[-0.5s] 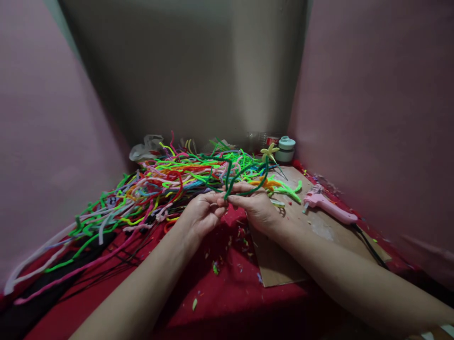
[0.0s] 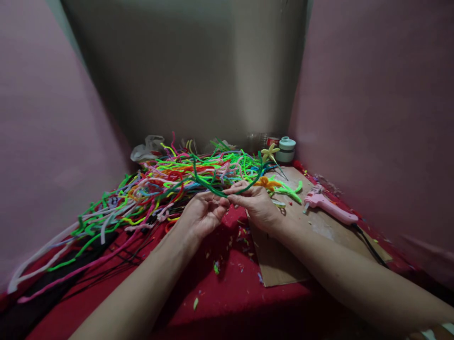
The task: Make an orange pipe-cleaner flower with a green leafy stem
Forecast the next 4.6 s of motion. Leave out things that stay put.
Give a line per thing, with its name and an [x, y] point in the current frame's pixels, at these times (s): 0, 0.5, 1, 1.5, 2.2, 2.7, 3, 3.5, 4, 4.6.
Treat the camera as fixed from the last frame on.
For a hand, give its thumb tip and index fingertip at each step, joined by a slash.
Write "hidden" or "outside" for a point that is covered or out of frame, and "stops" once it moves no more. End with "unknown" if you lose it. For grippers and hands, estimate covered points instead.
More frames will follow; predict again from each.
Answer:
dark green pipe cleaners: [226, 195] [235, 184] [226, 192] [223, 200] [232, 191] [222, 189] [217, 187] [209, 186] [201, 193] [200, 188]
left hand: [220, 202]/[221, 190] [232, 188]/[225, 200] [222, 181]/[225, 184] [194, 166]/[200, 168] [231, 190]/[232, 193] [222, 185]/[223, 188] [224, 188]/[224, 187] [198, 167]/[202, 178] [205, 172]/[200, 179] [196, 172]/[193, 176]
right hand: [229, 197]/[226, 193] [238, 184]/[237, 186] [228, 197]/[230, 195] [226, 202]/[231, 200] [232, 195]/[235, 191] [228, 196]/[238, 186] [214, 207]/[210, 186] [209, 192]/[215, 206] [214, 228]/[214, 241] [247, 233]/[238, 218]

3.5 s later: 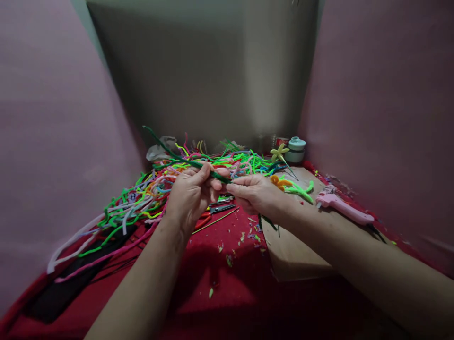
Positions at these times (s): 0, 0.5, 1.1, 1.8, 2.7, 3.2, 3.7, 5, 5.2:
dark green pipe cleaners: [224, 180] [216, 187] [213, 184] [227, 188] [229, 188] [235, 185] [238, 188] [232, 192] [233, 191]
left hand: [214, 163]/[217, 173] [219, 169]/[214, 175] [210, 169]/[207, 173] [232, 181]/[230, 179] [236, 183]/[225, 182] [236, 181]/[234, 184] [235, 185]/[235, 190] [236, 196]/[235, 198] [236, 196]/[235, 197]
right hand: [225, 186]/[230, 199] [229, 220]/[228, 232] [261, 225]/[251, 213] [230, 191]/[228, 194] [231, 191]/[233, 197] [237, 188]/[238, 193] [239, 191]/[239, 193] [240, 193]/[240, 197] [241, 192]/[241, 196]

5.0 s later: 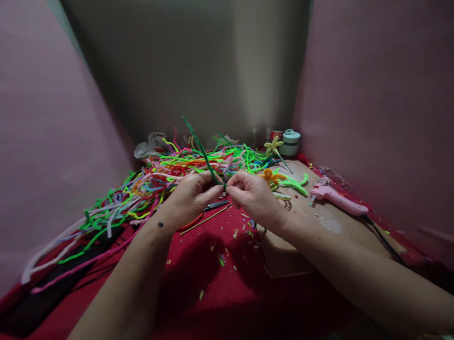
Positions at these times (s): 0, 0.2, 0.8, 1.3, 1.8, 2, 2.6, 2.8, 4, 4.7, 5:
dark green pipe cleaners: [222, 188] [223, 187] [223, 178] [224, 178] [220, 187] [221, 188] [223, 179] [222, 181] [223, 185] [226, 198] [230, 199]
left hand: [226, 192]/[225, 194] [226, 192]/[225, 193] [218, 183]/[216, 191] [225, 184]/[223, 178] [221, 190]/[215, 204] [222, 192]/[215, 198] [218, 177]/[222, 183] [222, 181]/[221, 189] [221, 184]/[218, 194] [216, 181]/[214, 190] [217, 184]/[219, 187]
right hand: [231, 189]/[231, 193] [231, 188]/[231, 193] [231, 179]/[232, 183] [229, 188]/[236, 189] [229, 195]/[228, 199] [226, 201]/[226, 209] [226, 182]/[232, 186] [225, 181]/[232, 186] [221, 188]/[228, 186] [216, 190]/[223, 206] [221, 188]/[226, 202]

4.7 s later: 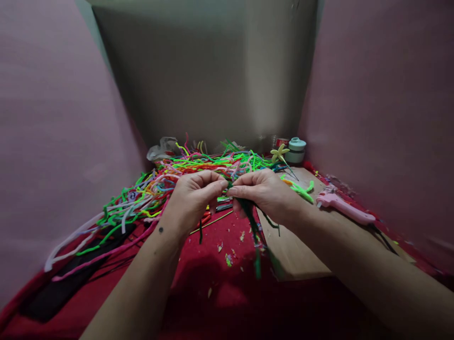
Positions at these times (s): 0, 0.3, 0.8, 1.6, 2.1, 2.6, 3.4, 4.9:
dark green pipe cleaners: [238, 198] [240, 200] [236, 203] [238, 210] [236, 202] [232, 204] [227, 204] [233, 199]
left hand: [229, 182]/[226, 191] [229, 185]/[231, 189] [226, 184]/[224, 188] [229, 184]/[230, 188] [236, 186]/[225, 200] [233, 187]/[226, 198] [221, 182]/[212, 192] [236, 189]/[226, 194]
right hand: [229, 191]/[234, 206] [232, 189]/[236, 202] [227, 188]/[229, 203] [232, 209]/[227, 210] [235, 209]/[231, 207] [234, 213]/[230, 209] [232, 219]/[236, 211] [230, 206]/[233, 216]

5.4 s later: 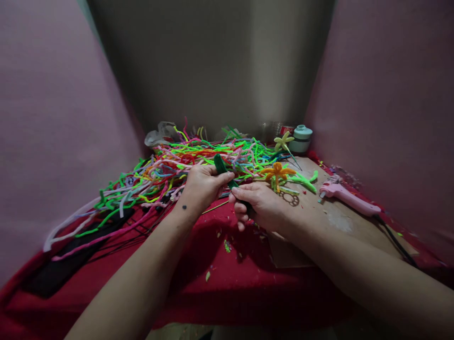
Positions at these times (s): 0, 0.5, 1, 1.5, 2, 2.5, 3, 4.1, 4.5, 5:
dark green pipe cleaners: [232, 183] [229, 181] [228, 180] [230, 176] [240, 188] [239, 185] [237, 177] [238, 172] [238, 181] [238, 183]
left hand: [237, 175]/[227, 181] [235, 177]/[226, 181] [236, 176]/[224, 180] [216, 155]/[215, 147] [238, 193]/[239, 198] [231, 185]/[231, 193] [228, 183]/[232, 187] [232, 176]/[234, 180] [234, 186]/[233, 196] [230, 189]/[232, 200]
right hand: [230, 190]/[231, 201] [232, 190]/[230, 198] [235, 190]/[233, 196] [238, 188]/[236, 194] [239, 199]/[244, 203] [241, 169]/[240, 188] [242, 181]/[244, 187] [241, 183]/[236, 193] [244, 181]/[241, 187] [237, 191]/[239, 188]

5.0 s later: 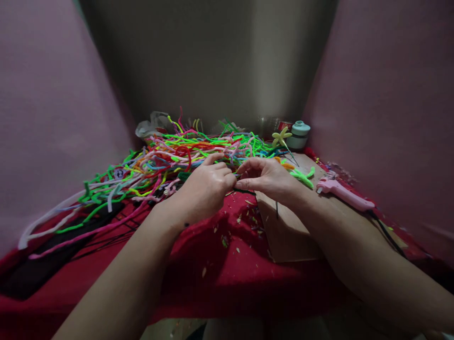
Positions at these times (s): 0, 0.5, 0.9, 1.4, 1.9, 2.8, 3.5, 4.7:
dark green pipe cleaners: [237, 177] [237, 182] [231, 150] [229, 158] [228, 163] [230, 165] [230, 174] [227, 173]
left hand: [228, 183]/[230, 195] [229, 184]/[230, 195] [225, 157]/[225, 160] [244, 174]/[240, 174] [239, 171]/[234, 174] [242, 172]/[235, 173] [224, 159]/[222, 167] [222, 157]/[220, 158]
right hand: [236, 185]/[237, 182] [235, 191]/[238, 199] [243, 170]/[246, 177] [236, 180]/[234, 191] [234, 183]/[236, 195] [234, 184]/[239, 193] [233, 187]/[239, 192] [231, 190]/[233, 196]

